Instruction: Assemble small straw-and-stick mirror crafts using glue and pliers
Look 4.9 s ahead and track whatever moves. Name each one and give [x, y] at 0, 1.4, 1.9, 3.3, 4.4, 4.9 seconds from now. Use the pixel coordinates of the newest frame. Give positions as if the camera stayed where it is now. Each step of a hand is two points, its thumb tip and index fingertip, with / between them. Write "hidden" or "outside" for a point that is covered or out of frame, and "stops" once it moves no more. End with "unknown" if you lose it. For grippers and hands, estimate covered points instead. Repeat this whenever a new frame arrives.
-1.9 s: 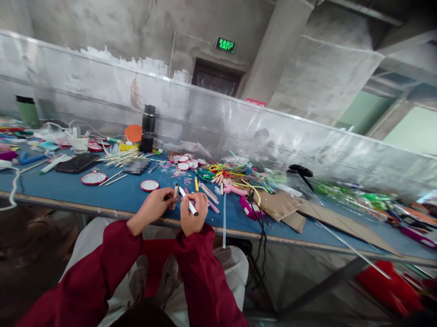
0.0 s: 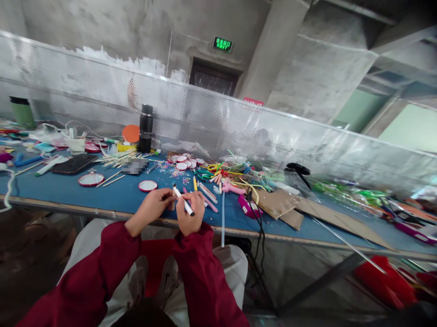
white marker with black end: [184, 201] [188, 198] [197, 205] [199, 198] [192, 197] [193, 199]
right hand: [182, 197]/[182, 201] [186, 194]/[186, 195] [196, 207]/[194, 200] [204, 205]/[203, 197] [187, 194]/[187, 192] [191, 195]/[189, 192]

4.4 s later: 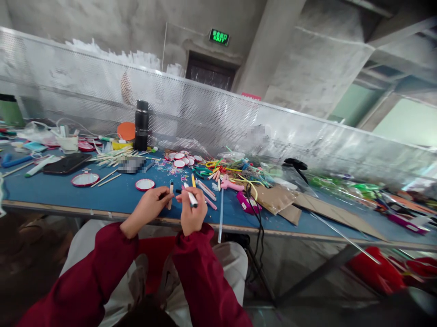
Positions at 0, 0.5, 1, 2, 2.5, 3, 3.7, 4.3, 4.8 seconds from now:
right hand: [185, 192]/[185, 190] [189, 193]/[187, 190] [187, 196]/[186, 199] [183, 196]/[181, 200] stops

